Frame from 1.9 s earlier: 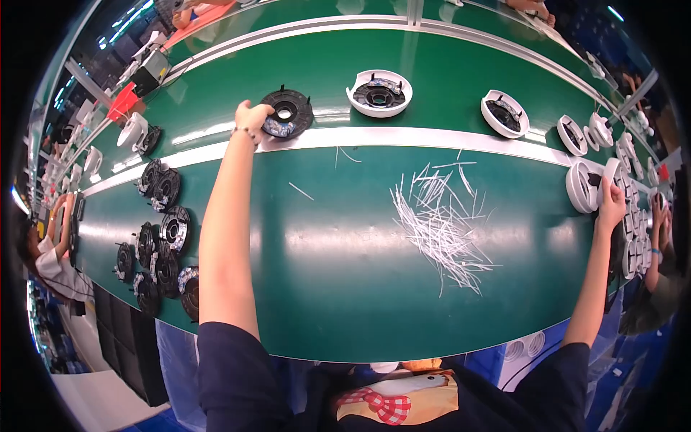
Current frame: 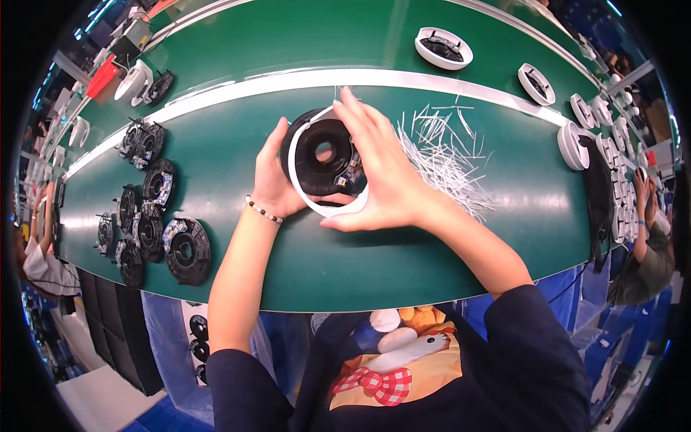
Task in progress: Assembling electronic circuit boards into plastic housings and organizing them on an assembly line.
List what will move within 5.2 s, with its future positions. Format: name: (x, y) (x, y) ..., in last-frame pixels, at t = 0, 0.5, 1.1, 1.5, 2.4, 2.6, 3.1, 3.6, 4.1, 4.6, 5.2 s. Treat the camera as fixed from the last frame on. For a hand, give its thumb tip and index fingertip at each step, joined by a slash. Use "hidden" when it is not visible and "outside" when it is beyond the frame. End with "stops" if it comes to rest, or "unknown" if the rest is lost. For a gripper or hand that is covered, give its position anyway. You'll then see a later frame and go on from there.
black disc with circuit board: (323, 153) (327, 154) (325, 159) (320, 155) (403, 59) (418, 45) stops
white plastic ring housing: (329, 161) (325, 153) (324, 155) (318, 151) (403, 59) (418, 45) stops
black disc with circuit board: (159, 87) (159, 87) (159, 87) (159, 87) (159, 87) (159, 87) (186, 78) (391, 158) (381, 182) (351, 139) (326, 128)
white plastic ring housing: (578, 146) (578, 146) (578, 146) (578, 146) (578, 146) (578, 146) (578, 146) (578, 146) (578, 146) (578, 142) (532, 174)
left hand: (279, 118)/(335, 116) (274, 135)/(314, 111) (267, 135)/(320, 115) (271, 129)/(307, 109) (286, 127)/(307, 124) (301, 126)/(320, 121) (279, 120)/(310, 116) (300, 137)/(330, 125) (326, 156)/(348, 147) (308, 145)/(316, 123) (324, 156)/(312, 117)
right hand: (332, 215)/(341, 103) (313, 203)/(346, 109) (320, 206)/(338, 115) (311, 213)/(328, 116) (379, 53)/(345, 13) (260, 63)/(239, 49) (250, 69)/(243, 66) (395, 160)/(367, 150) (438, 196)/(401, 158) (568, 143)/(574, 144) (523, 189)/(548, 159)

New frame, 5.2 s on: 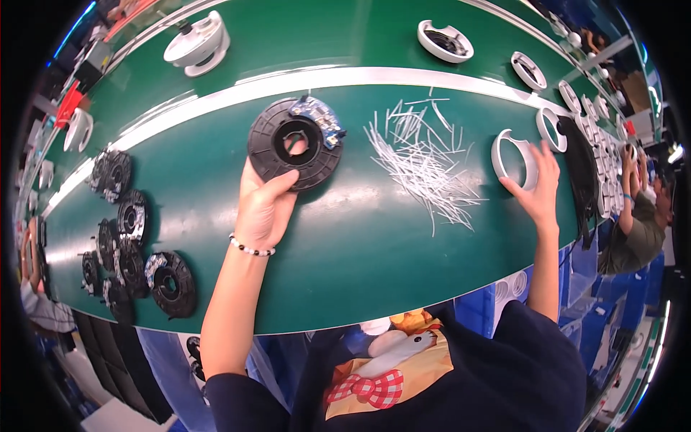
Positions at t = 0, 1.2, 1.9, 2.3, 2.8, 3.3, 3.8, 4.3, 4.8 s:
black disc with circuit board: (296, 143) (284, 195) (298, 200) (304, 189) (350, 83) (398, 30) (520, 63) stops
white plastic ring housing: (516, 162) (292, 187) (290, 202) (298, 190) (350, 87) (401, 33) (519, 64) stops
black disc with circuit board: (171, 284) (171, 284) (171, 284) (171, 284) (171, 284) (171, 284) (171, 284) (225, 256) (243, 222)
white plastic ring housing: (552, 130) (552, 130) (552, 130) (552, 130) (552, 130) (552, 130) (554, 117) (454, 106) (337, 236)
left hand: (296, 171)/(279, 128) (247, 143)/(312, 130) (242, 148)/(322, 141) (263, 155)/(303, 144) (251, 144)/(306, 143) (263, 134)/(313, 135) (153, 274)/(135, 245) (216, 249)/(195, 209) (226, 211)/(211, 188)
right hand: (507, 177)/(532, 146) (329, 241)/(340, 105) (340, 244)/(312, 133) (314, 240)/(324, 129) (376, 128)/(358, 103) (451, 60)/(436, 36) (543, 115)/(550, 111) (472, 150)/(469, 142) (353, 272)/(323, 193)

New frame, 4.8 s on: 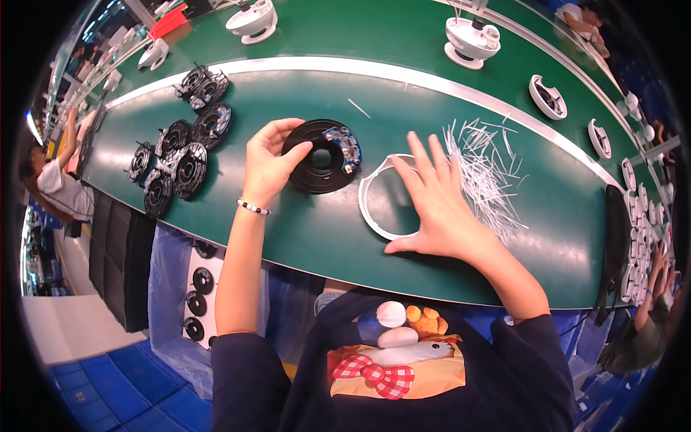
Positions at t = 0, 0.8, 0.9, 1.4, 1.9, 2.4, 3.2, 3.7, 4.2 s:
black disc with circuit board: (322, 157) (396, 133) (397, 136) (394, 138) (389, 143) (393, 146) (441, 53) (473, 56) (473, 56)
white plastic ring housing: (398, 197) (415, 118) (416, 116) (413, 115) (393, 134) (393, 139) (442, 55) (473, 57) (473, 57)
left hand: (309, 144)/(303, 122) (362, 98)/(380, 100) (364, 104)/(390, 106) (362, 94)/(408, 100) (346, 93)/(401, 99) (375, 117)/(401, 113) (353, 99)/(385, 110) (369, 112)/(395, 121) (356, 108)/(379, 115)
right hand: (396, 242)/(399, 158) (383, 159)/(436, 91) (384, 152)/(436, 92) (390, 141)/(442, 90) (373, 178)/(420, 95) (376, 175)/(427, 98) (446, 69)/(438, 53) (421, 91)/(412, 83) (453, 135)/(451, 130)

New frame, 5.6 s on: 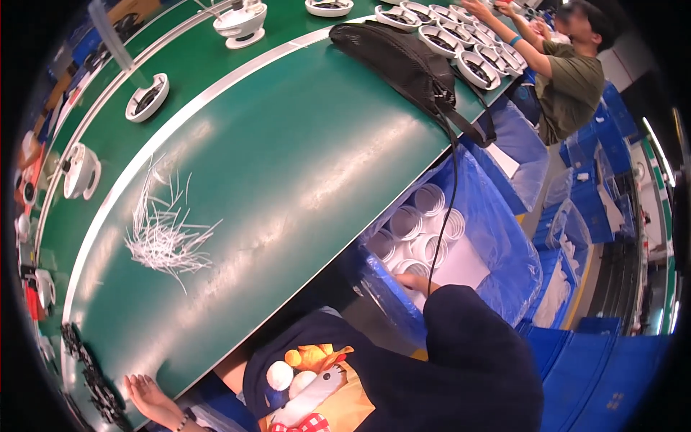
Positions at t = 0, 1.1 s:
stack of white ring housings: (410, 274) (337, 45)
left hand: (130, 386)/(124, 374) (199, 351)/(198, 339)
right hand: (391, 279)/(392, 284) (351, 49)/(357, 51)

